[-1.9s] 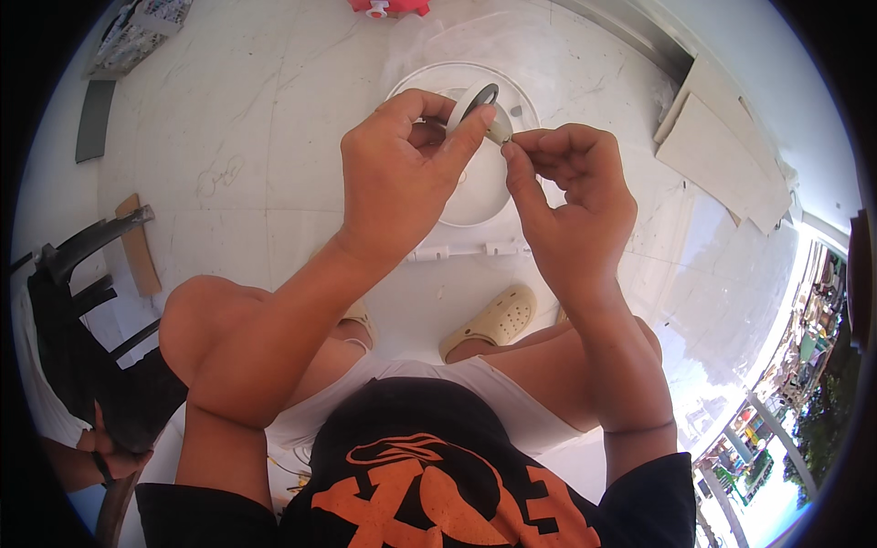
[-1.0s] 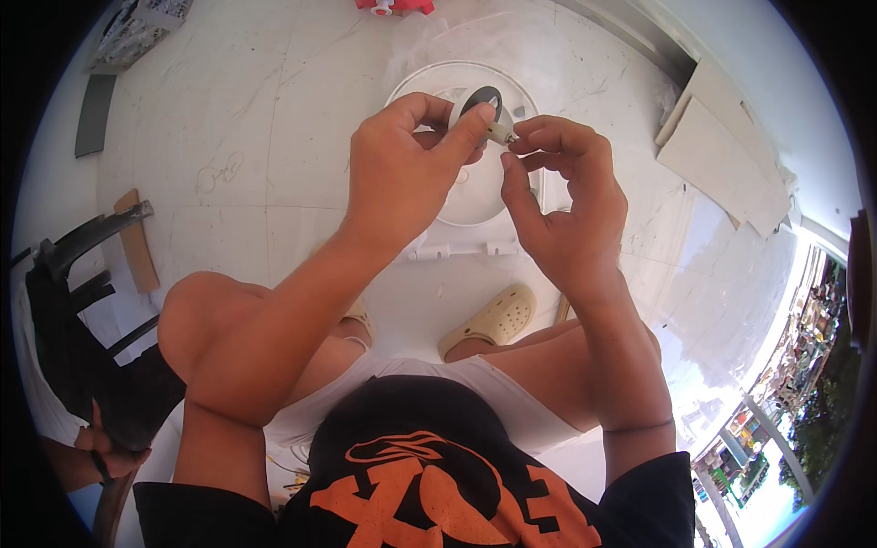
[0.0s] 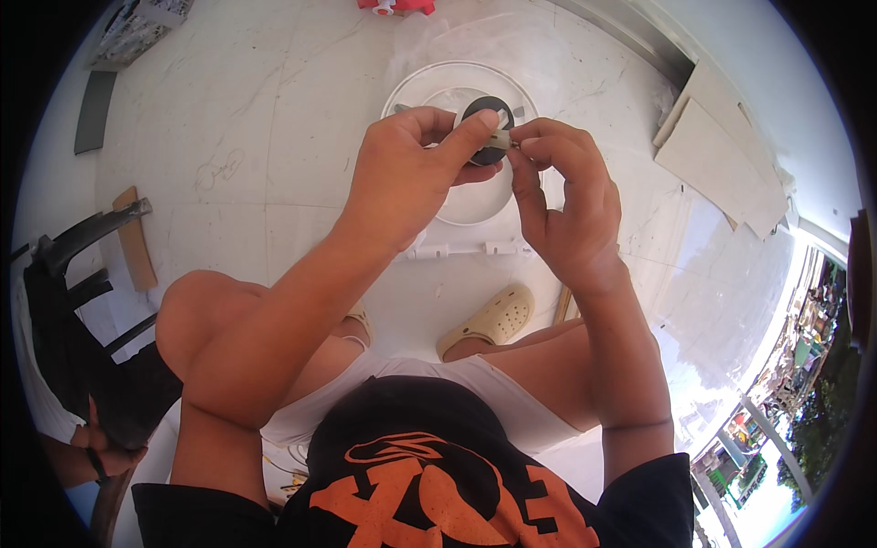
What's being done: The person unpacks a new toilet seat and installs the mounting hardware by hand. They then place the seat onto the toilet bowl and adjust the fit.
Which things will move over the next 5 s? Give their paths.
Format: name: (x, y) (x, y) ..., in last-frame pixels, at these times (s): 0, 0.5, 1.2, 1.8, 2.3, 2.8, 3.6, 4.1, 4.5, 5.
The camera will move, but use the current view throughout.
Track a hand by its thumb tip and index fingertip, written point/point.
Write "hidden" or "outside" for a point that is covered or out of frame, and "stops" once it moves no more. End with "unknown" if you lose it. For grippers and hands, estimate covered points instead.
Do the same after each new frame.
round white and black seat mount with bolt and plastic anchor: (486, 130) (483, 124) (418, 108) (437, 84) (454, 145) (472, 119) (587, 167) (586, 175) (600, 163) (660, 151)
left hand: (492, 112)/(480, 138) (487, 109)/(471, 133) (407, 95)/(398, 104) (411, 89)/(395, 72) (433, 115)/(445, 133) (468, 127)/(451, 116) (113, 339)/(139, 286) (285, 439)/(282, 419) (300, 441)/(270, 418) (268, 446)/(246, 426)
right hand: (517, 155)/(533, 138) (513, 154)/(532, 129) (451, 152)/(464, 129) (480, 123)/(499, 107) (480, 192)/(479, 158) (505, 155)/(517, 145) (614, 134)/(561, 124) (616, 130)/(565, 129) (627, 123)/(579, 125) (692, 137)/(655, 131)

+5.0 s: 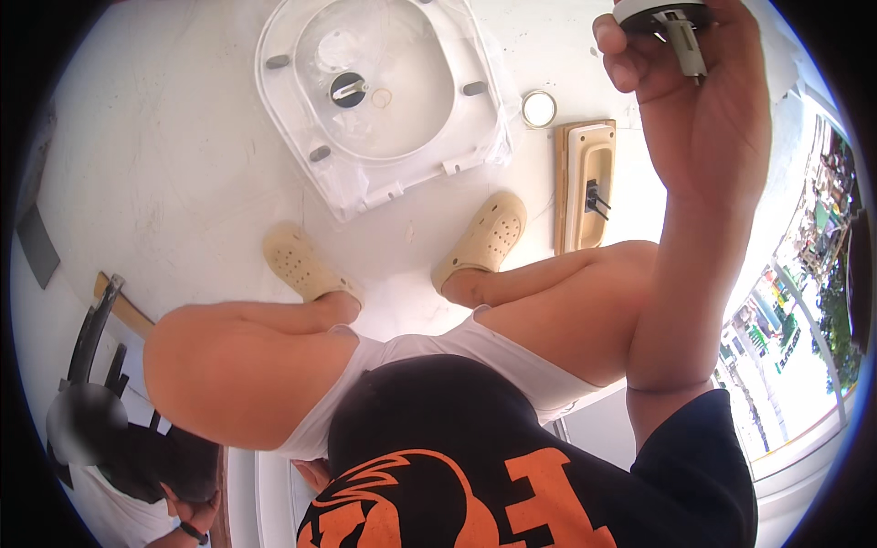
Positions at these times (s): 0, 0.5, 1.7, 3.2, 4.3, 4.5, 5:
round white and black seat mount with bolt and plastic anchor: (666, 16) (648, 518) outside hidden hidden outside outside
yellow utility knife: hidden hidden outside (367, 518) hidden hidden hidden
left hand: (302, 449)/(280, 435) outside/(396, 546) outside (367, 520)/(366, 518) (369, 527)/(367, 521) (337, 541)/(334, 535) outside
right hand: outside outside/(647, 479) outside (249, 532)/(241, 524) (264, 541)/(257, 536) outside outside

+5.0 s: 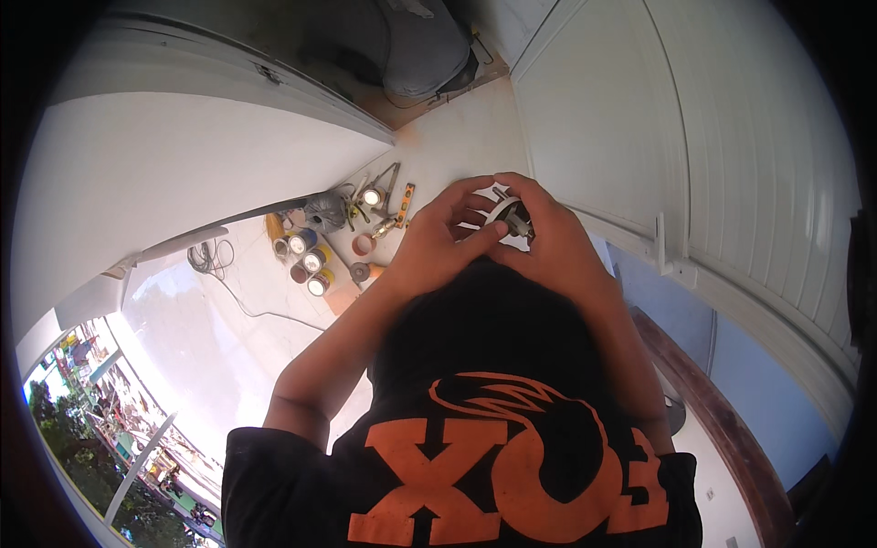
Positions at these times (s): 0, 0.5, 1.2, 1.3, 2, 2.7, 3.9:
round white and black seat mount with bolt and plastic anchor: (508, 215) (521, 242) (547, 216) (549, 215) (533, 204) (531, 189) (446, 320)
left hand: (503, 232)/(496, 191) (526, 260)/(520, 229) (550, 239)/(551, 206) (552, 239)/(558, 208) (539, 210)/(533, 188) (535, 196)/(532, 169) (442, 340)/(429, 328)
right hand: (490, 247)/(500, 179) (564, 292)/(570, 262) (585, 255)/(598, 239) (587, 251)/(597, 236) (570, 238)/(579, 227) (558, 218)/(568, 212) (464, 339)/(467, 332)

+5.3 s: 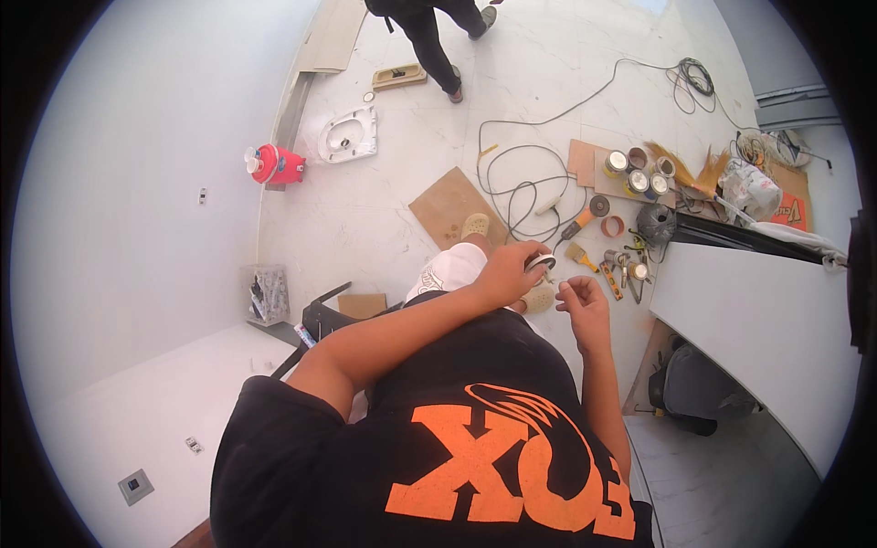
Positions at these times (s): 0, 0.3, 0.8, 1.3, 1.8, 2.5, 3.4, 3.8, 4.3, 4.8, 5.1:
round white and black seat mount with bolt and plastic anchor: (541, 264) (495, 230) (373, 170) (361, 129) (356, 143) (354, 139) (354, 139) (354, 139) (354, 139) (354, 139) hidden
white ceramic toilet tank lid with chrome flush button: (399, 75) (399, 75) (399, 75) (399, 75) (399, 75) (405, 80) (361, 71) (292, 100) (323, 187) (436, 299) (509, 350)
left hand: (543, 270)/(548, 254) (495, 235)/(495, 228) (346, 193)/(355, 194) (382, 345)/(390, 354) (351, 253)/(356, 263) (317, 252)/(318, 261) (292, 270)/(292, 283) (278, 123)/(301, 120) (315, 168)/(334, 172) (435, 276)/(445, 268) (516, 334)/(520, 316)
right hand: (563, 286)/(566, 282) (499, 244)/(513, 236) (370, 177)/(385, 169) (357, 136)/(371, 131) (356, 148)/(363, 145) (417, 88)/(419, 81) (379, 80)/(380, 72) (303, 97)/(317, 99) (303, 209)/(359, 172) (395, 308)/(472, 292) (468, 346)/(544, 344)

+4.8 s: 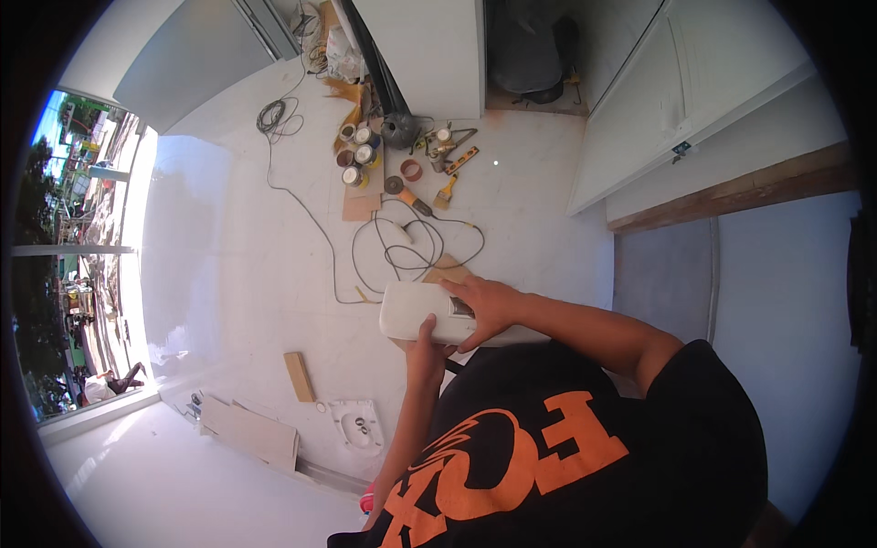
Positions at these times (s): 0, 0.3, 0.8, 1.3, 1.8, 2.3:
white ceramic toilet tank lid with chrome flush button: (452, 314) (490, 228) (541, 60) outside outside outside
left hand: (428, 316)/(431, 311) (470, 227)/(462, 230) (528, 51)/(521, 68) outside outside outside
right hand: (464, 354)/(444, 279) (488, 271)/(484, 199) (533, 86)/(538, 63) outside/(589, 7) outside outside

